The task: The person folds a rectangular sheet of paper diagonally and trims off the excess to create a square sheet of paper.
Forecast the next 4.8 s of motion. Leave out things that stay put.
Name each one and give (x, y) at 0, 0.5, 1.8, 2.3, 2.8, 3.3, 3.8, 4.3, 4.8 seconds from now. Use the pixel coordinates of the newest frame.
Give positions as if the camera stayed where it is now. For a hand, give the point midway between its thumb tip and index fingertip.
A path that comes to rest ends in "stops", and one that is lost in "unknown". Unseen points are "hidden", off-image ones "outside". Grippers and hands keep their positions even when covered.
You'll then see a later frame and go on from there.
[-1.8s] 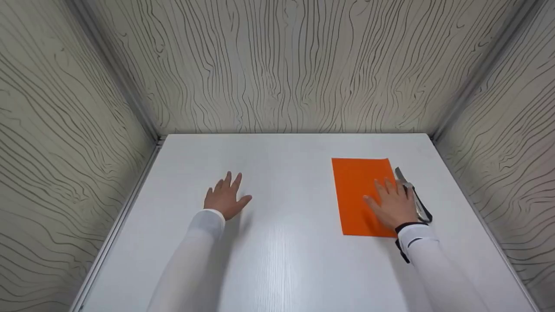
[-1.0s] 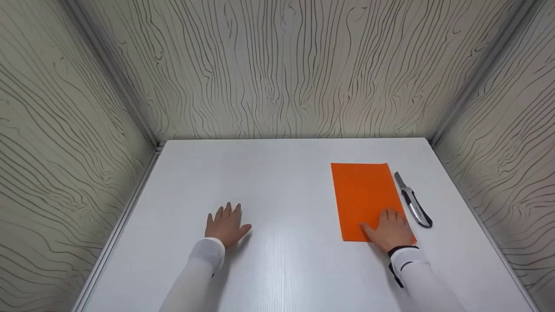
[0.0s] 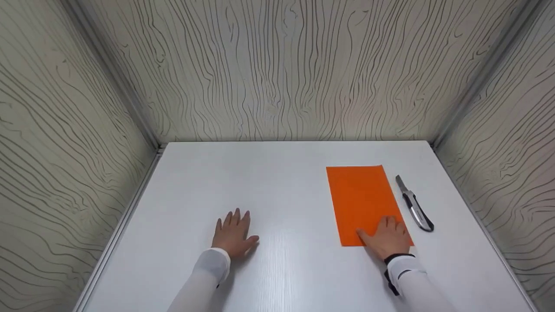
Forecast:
orange sheet of paper: (364, 203) (345, 206) (303, 221) (295, 230) (291, 231) stops
left hand: (260, 231) (280, 236) (293, 247) (295, 253) (297, 258) stops
right hand: (377, 232) (360, 232) (328, 241) (323, 244) unknown

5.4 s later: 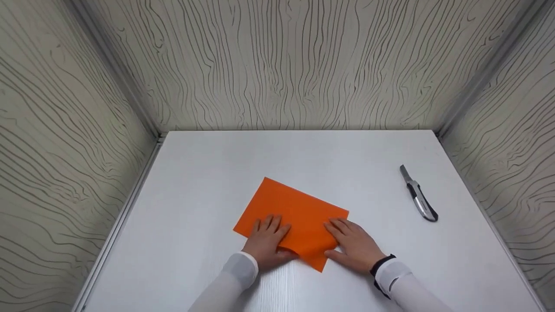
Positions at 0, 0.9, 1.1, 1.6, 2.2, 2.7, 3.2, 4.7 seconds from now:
orange sheet of paper: (294, 221) (289, 211) (288, 211) (286, 211) stops
left hand: (300, 246) (290, 248) (291, 249) (291, 242) (285, 232) (283, 231) (279, 227) (275, 224)
right hand: (331, 245) (345, 230) (346, 229) (345, 227) (346, 223) (349, 222) (347, 225) (347, 227)

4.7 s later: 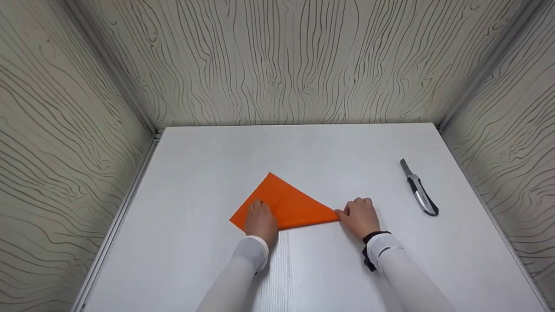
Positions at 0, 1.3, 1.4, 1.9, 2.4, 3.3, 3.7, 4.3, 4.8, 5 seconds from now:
right hand: (347, 222) (353, 224) (353, 223) (349, 226) (353, 228) (354, 229) (355, 230) (356, 230) (354, 227) (350, 224)

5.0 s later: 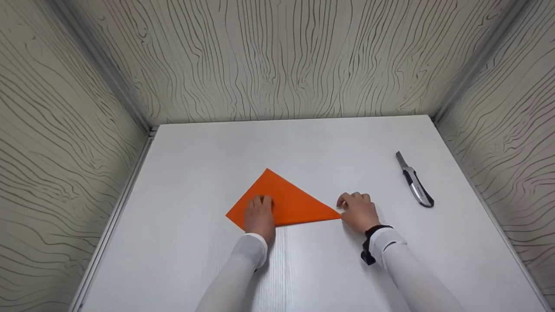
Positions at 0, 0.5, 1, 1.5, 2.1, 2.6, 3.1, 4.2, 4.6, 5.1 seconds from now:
left hand: (277, 216) (286, 217) (293, 220) (293, 221) (295, 227) (298, 238) (300, 244) unknown
right hand: (347, 217) (338, 219) (334, 220) (330, 226) (322, 224) (323, 225) (322, 224) (296, 230) stops

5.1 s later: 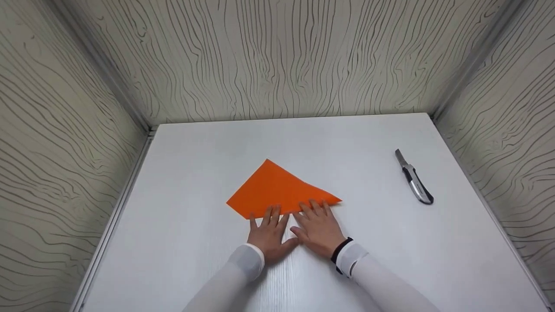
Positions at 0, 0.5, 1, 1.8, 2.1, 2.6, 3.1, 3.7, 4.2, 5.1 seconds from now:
right hand: (299, 227) (301, 227) (303, 226) (310, 225) (311, 224) (314, 224) (317, 224) (323, 224) (330, 223) (340, 221)

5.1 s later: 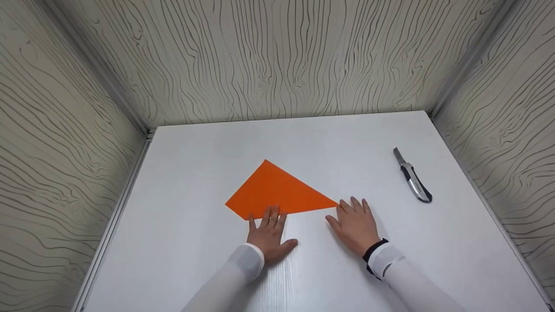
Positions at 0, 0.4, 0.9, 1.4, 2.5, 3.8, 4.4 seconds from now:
orange sheet of paper: (276, 193) (275, 193) (276, 193) (276, 193) (282, 196) (301, 205) (306, 208)
left hand: (298, 234) (298, 233) (292, 232) (283, 233) (286, 233) (293, 234) (293, 233)
right hand: (339, 220) (342, 220) (342, 219) (343, 220) (326, 214) (330, 207) (329, 203)

